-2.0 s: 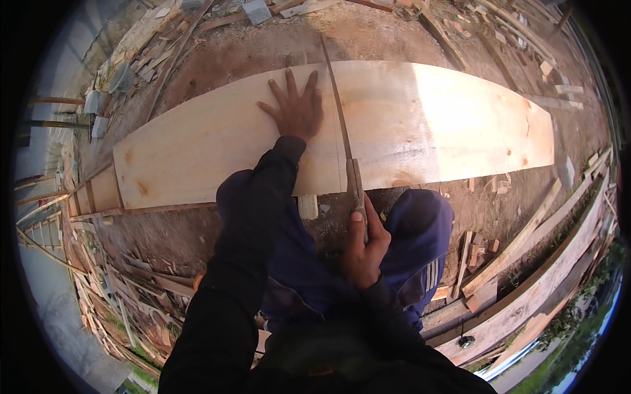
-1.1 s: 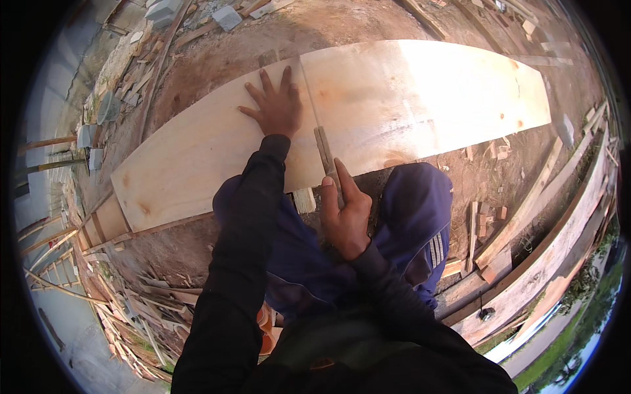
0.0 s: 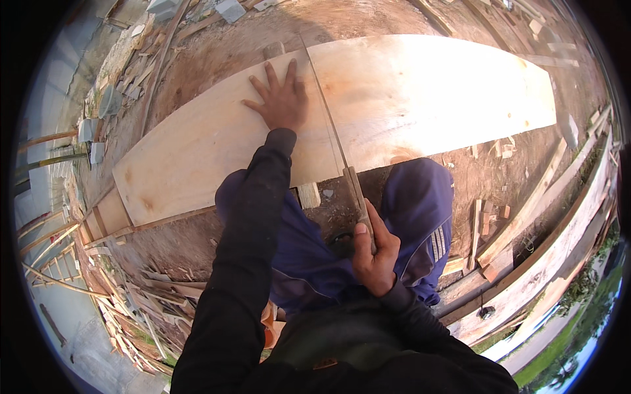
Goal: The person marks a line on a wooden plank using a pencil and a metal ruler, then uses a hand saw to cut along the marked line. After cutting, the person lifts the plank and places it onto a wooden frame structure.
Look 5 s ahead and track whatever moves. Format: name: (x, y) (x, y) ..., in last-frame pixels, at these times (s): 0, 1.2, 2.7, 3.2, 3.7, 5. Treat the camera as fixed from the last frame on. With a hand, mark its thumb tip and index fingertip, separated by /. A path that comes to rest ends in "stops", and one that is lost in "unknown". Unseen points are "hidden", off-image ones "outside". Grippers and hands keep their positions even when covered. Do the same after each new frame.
hand saw with wooden handle: (341, 153) (339, 152) (333, 105) (334, 128) (347, 170) (354, 176)
right hand: (354, 212)/(363, 186) (352, 212)/(359, 188) (343, 167)/(351, 151) (348, 185)/(355, 164) (363, 231)/(369, 206) (369, 237)/(375, 212)

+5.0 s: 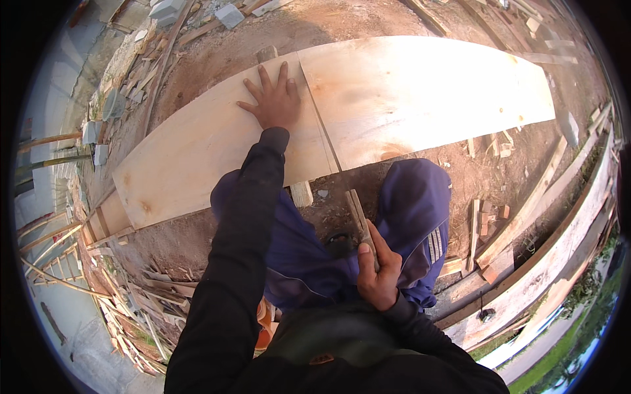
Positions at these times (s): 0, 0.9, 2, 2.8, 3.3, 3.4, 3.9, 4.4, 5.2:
hand saw with wooden handle: (341, 172) (330, 148) (339, 177) (330, 166) (342, 186) (334, 161) (328, 133) (330, 151) (327, 139)
right hand: (356, 232)/(363, 208) (346, 200)/(350, 181) (356, 236)/(360, 212) (346, 221)/(352, 197) (360, 248)/(364, 221) (352, 221)/(356, 196) (343, 197)/(349, 176) (347, 209)/(352, 186) (342, 192)/(344, 175)

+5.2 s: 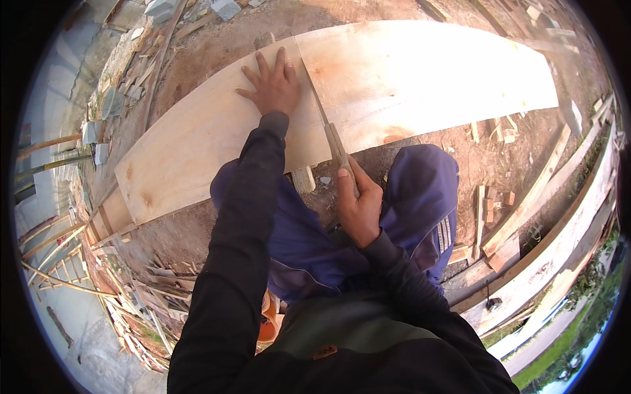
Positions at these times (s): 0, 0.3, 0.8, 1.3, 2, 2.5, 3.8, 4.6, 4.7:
hand saw with wooden handle: (327, 124) (327, 128) (326, 124) (332, 150) (328, 131) (338, 169) (338, 157) (337, 150) (333, 148)
right hand: (343, 178)/(345, 160) (344, 188)/(348, 166) (344, 189)/(348, 168) (348, 208)/(353, 185) (347, 195)/(351, 175) (356, 230)/(360, 205) (357, 226)/(363, 202) (358, 206)/(361, 186) (356, 203)/(359, 183)

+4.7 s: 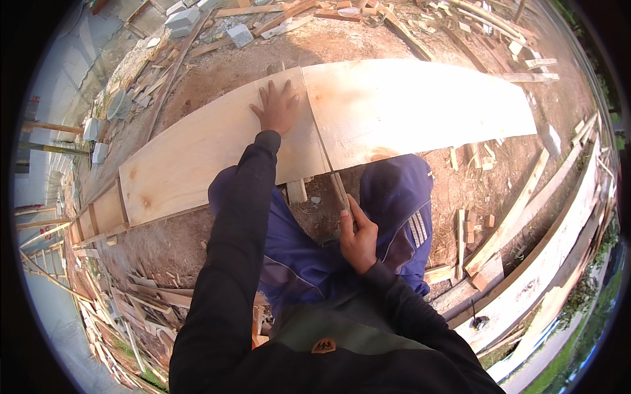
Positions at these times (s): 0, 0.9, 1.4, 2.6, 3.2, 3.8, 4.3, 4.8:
hand saw with wooden handle: (328, 163) (323, 120) (314, 111) (323, 144) (331, 160) (326, 164) (324, 175) (324, 149)
wide pale plywood plank: (314, 118) (312, 99) stops
left hand: (298, 100)/(288, 84) (319, 145)/(297, 115) (311, 150)/(293, 113) (302, 128)/(294, 109) (301, 122)/(296, 102) stops
right hand: (346, 211)/(349, 195) (339, 153)/(341, 144) (321, 136)/(326, 129) (331, 191)/(336, 176) (336, 239)/(351, 202) (339, 228)/(344, 205) (326, 244)/(334, 213) (335, 220)/(340, 198)

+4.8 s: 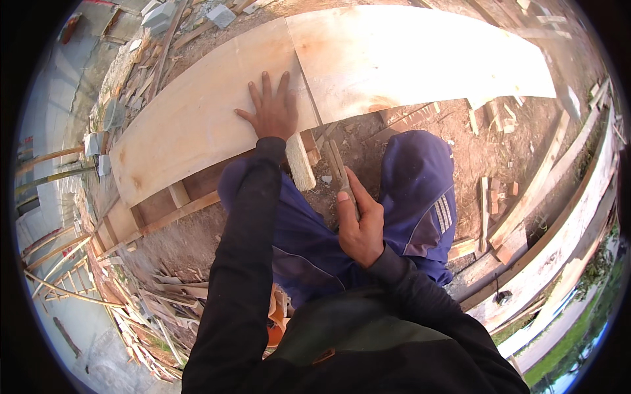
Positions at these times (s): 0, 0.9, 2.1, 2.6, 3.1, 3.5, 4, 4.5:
hand saw with wooden handle: (323, 131) (324, 127) (322, 133) (332, 154) (322, 129) (333, 147) (327, 124) (334, 153)
right hand: (344, 213)/(349, 186) (344, 198)/(348, 171) (342, 199)/(347, 170) (349, 205)/(351, 179) (341, 191)/(345, 164) (348, 201)/(353, 176) (347, 191)/(349, 167) (354, 209)/(356, 180)

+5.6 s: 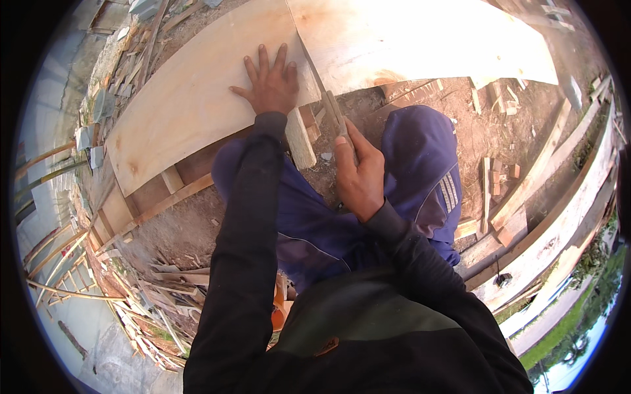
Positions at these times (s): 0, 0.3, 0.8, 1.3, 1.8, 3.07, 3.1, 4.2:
hand saw with wooden handle: (327, 96) (332, 104) (322, 98) (475, 161) (491, 161) (482, 171) (476, 170) (466, 141)
right hand: (345, 152)/(346, 129) (346, 167)/(350, 142) (342, 151)/(343, 126) (473, 237)/(479, 212) (470, 102)/(463, 102) (445, 193)/(454, 183) (441, 197)/(450, 186) (480, 233)/(482, 208)

